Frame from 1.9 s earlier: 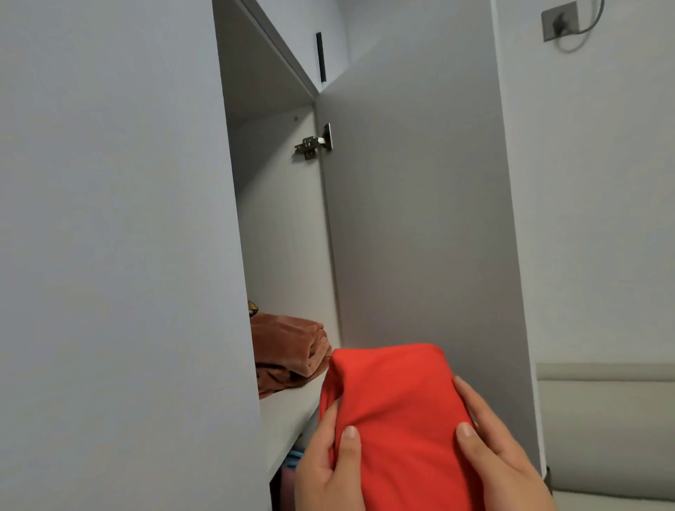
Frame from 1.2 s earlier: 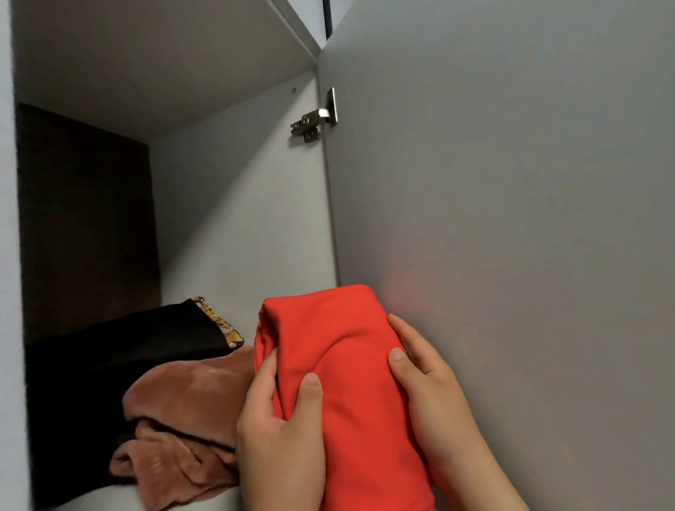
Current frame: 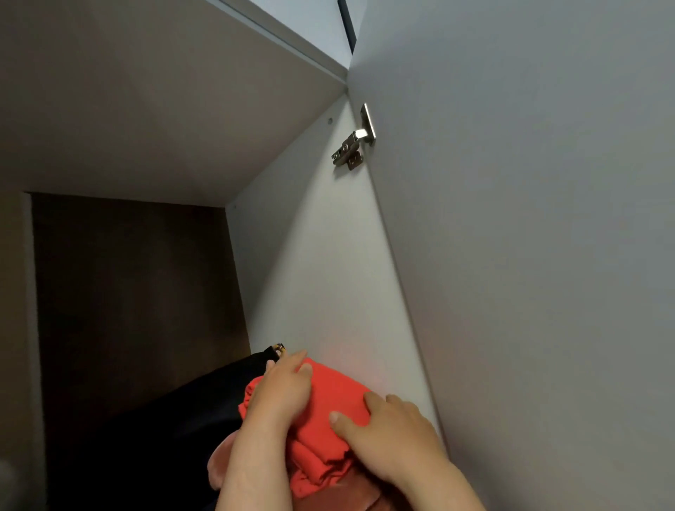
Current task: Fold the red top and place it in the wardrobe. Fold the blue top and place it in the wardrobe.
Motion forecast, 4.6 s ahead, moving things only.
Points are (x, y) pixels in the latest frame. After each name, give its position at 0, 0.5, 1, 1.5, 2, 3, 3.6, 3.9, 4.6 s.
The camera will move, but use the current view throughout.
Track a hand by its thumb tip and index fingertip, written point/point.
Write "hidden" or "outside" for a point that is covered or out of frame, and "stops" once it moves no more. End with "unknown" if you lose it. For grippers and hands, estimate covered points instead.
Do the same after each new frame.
red top: (322, 421) (337, 426) (314, 415) (314, 415) hidden hidden hidden hidden hidden
left hand: (304, 361)/(306, 348) (326, 396)/(305, 396) (382, 431)/(366, 393) unknown
right hand: (329, 416)/(360, 397) (338, 450)/(371, 393) outside/(412, 479) unknown

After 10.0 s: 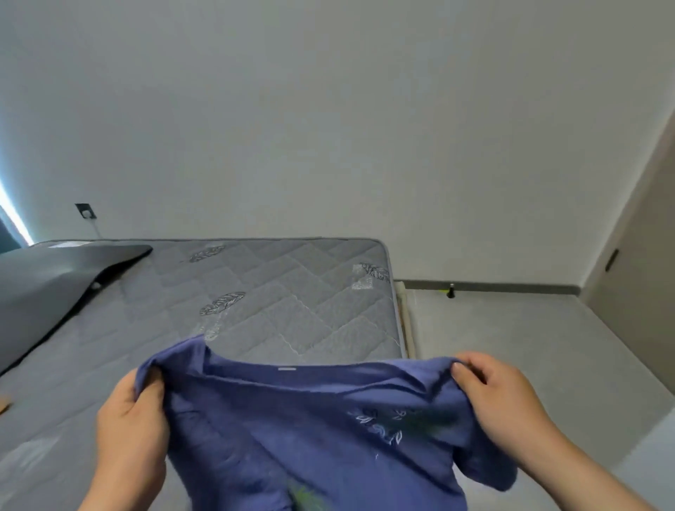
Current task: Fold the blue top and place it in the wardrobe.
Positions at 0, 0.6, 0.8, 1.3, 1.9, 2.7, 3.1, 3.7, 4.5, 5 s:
blue top with leaf embroidery: (322, 443) (200, 418) (276, 468) (276, 435) (284, 379) (292, 364) (295, 358) (277, 362) (259, 359) (280, 363)
left hand: (160, 363)/(177, 355) (53, 307)/(65, 324) (169, 411)/(176, 422) (200, 376)/(199, 383) (218, 318)/(217, 322) (280, 374)/(275, 378) (282, 374)/(277, 350) (257, 363)/(250, 348) (146, 374)/(140, 364) (247, 391)/(244, 381)
right hand: (453, 368)/(441, 373) (407, 301)/(410, 320) (403, 402)/(412, 421) (394, 394)/(386, 385) (336, 321)/(351, 310) (406, 350)/(417, 350) (425, 350)/(424, 354) (291, 379)/(300, 380) (278, 369)/(289, 359) (281, 369)/(293, 387)

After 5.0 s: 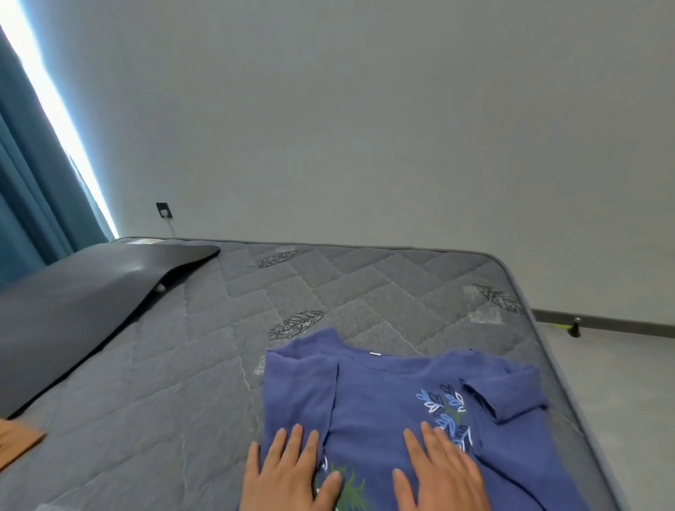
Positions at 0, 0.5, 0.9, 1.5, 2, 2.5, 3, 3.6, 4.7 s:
blue top with leaf embroidery: (385, 437) (392, 434) (389, 430) outside outside outside outside outside hidden
left hand: (338, 481)/(329, 455) (328, 346)/(318, 336) (322, 336)/(314, 347) outside outside outside outside unknown
right hand: (394, 455)/(402, 476) (474, 366)/(500, 342) (470, 363)/(492, 370) outside unknown

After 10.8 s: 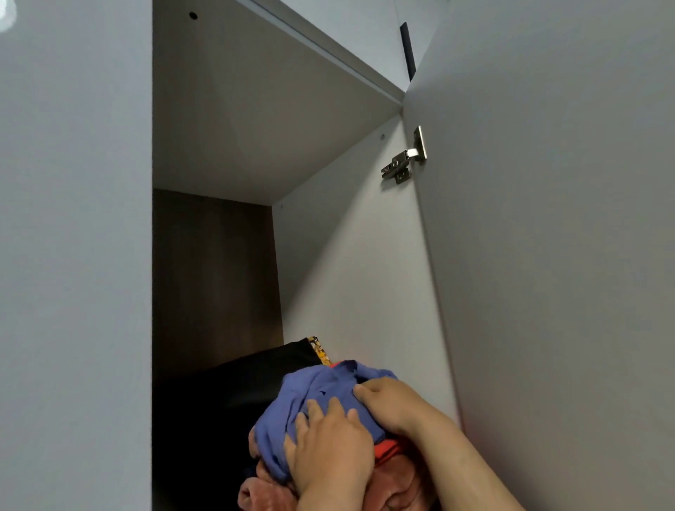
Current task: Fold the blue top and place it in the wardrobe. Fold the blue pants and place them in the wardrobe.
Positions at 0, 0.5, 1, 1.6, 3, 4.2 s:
blue top with leaf embroidery: (322, 406) (274, 441) hidden hidden hidden hidden
right hand: (362, 388)/(362, 412) (321, 353)/(302, 313) unknown

